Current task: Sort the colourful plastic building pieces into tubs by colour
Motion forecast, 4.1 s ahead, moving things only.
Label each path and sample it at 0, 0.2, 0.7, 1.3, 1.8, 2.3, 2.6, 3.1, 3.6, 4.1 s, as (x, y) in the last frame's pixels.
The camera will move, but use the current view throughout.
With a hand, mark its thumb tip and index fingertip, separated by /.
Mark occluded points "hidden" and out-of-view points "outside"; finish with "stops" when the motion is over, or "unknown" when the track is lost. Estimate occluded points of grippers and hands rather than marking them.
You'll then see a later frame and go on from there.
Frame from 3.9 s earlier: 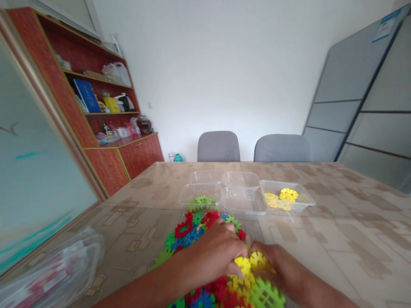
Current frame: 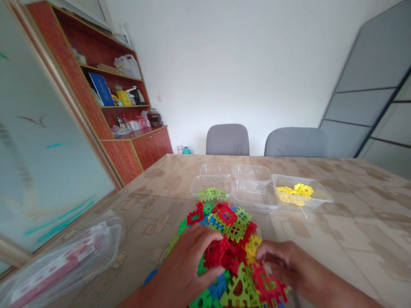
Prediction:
bunch of red building pieces: (217, 254) (219, 253) (216, 246) (234, 251) (237, 250) (228, 203) (237, 221) (239, 248) (208, 164) (212, 168)
left hand: (218, 268)/(223, 240) (221, 271)/(227, 241) (218, 263)/(224, 231) (227, 262)/(235, 231) (232, 264)/(241, 232) (232, 198)/(232, 197) (240, 216)/(239, 210) (244, 257)/(241, 238) (212, 160)/(211, 159) (215, 163)/(214, 161)
right hand: (260, 261)/(266, 279) (260, 274)/(263, 278) (259, 264)/(257, 271) (247, 249)/(244, 247) (261, 236)/(257, 241) (257, 245)/(261, 253) (257, 241)/(248, 237) (253, 253)/(248, 253) (259, 237)/(255, 244) (259, 238)/(256, 248)

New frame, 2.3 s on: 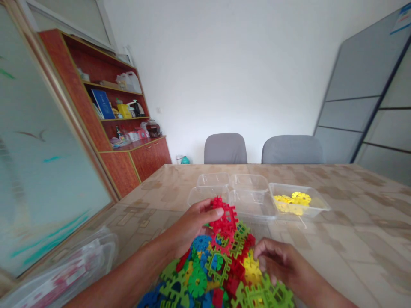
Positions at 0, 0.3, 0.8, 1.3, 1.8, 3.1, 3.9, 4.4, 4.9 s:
bunch of red building pieces: (223, 216) (233, 234) (234, 264) (205, 174) (209, 178) (207, 186) stops
bunch of red building pieces: (222, 228) (222, 228) (222, 228) (222, 228) (222, 228) (222, 228) (239, 245) (247, 269) (246, 280)
bunch of red building pieces: hidden hidden hidden (192, 229) (192, 229) hidden (184, 241) (185, 235) (182, 241)
left hand: (226, 210)/(227, 209) (236, 229)/(235, 222) (240, 274)/(238, 253) (209, 170)/(208, 169) (212, 173)/(211, 171) (196, 248)/(205, 238) (191, 248)/(193, 253) (185, 236)/(192, 234) (184, 235)/(190, 238)
right hand: (254, 259)/(259, 268) (254, 255)/(245, 250) (250, 268)/(246, 269) (256, 250)/(253, 258) (256, 252)/(255, 263) (241, 237)/(230, 233) (245, 242)/(247, 251) (254, 266)/(253, 271) (257, 291)/(246, 278)

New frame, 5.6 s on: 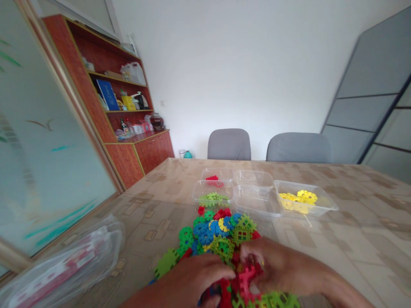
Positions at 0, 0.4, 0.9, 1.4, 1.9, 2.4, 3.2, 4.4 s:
bunch of red building pieces: (248, 276) (248, 255) (246, 228) (231, 168) (223, 178) (223, 178) hidden hidden
bunch of red building pieces: (218, 289) (228, 300) (208, 229) (209, 166) (213, 178) (213, 178) hidden hidden
bunch of lime green lattice pieces: hidden hidden hidden (243, 233) (243, 233) (243, 233) (243, 233) (250, 242)
left hand: (220, 306)/(238, 283) outside (219, 245)/(220, 221) (218, 158)/(217, 157) (206, 195)/(211, 191) (190, 280)/(196, 257) (218, 301)/(230, 272) (219, 289)/(234, 245)
right hand: (258, 298)/(249, 281) (248, 260)/(249, 259) (242, 228)/(248, 232) (227, 168)/(228, 167) (251, 219)/(248, 222) outside/(238, 282) outside/(245, 280) (259, 256)/(244, 237)

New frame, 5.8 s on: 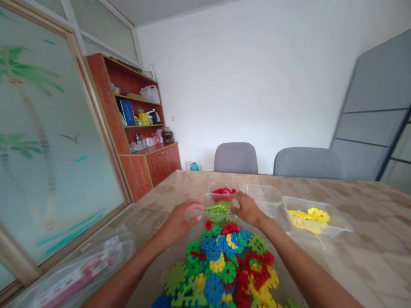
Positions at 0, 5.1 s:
left hand: (200, 216)/(205, 211) outside

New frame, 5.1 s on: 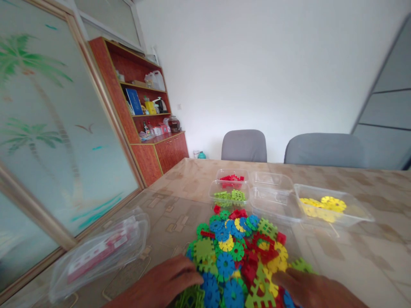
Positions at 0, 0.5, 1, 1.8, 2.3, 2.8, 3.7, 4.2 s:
lime green building pieces: (260, 289) (260, 283) (261, 275) (287, 210) (238, 188) (236, 197) stops

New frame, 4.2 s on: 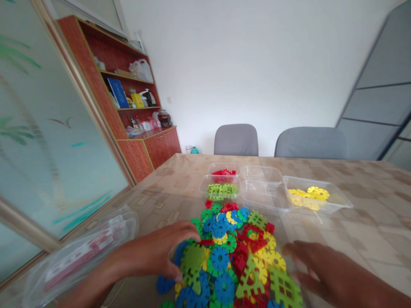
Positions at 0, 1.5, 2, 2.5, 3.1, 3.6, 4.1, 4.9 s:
bunch of blue flower pieces: hidden hidden hidden (206, 270) (206, 270) (202, 281) (196, 292) (193, 274)
green and blue flower pieces: hidden hidden hidden hidden (230, 256) (237, 274) (237, 284) (234, 276)
left hand: (187, 283)/(205, 243) outside/(208, 295) outside/(216, 283) (180, 282)/(190, 250) (185, 281)/(194, 254) (200, 300)/(215, 266) outside/(212, 286) (194, 296)/(200, 261)

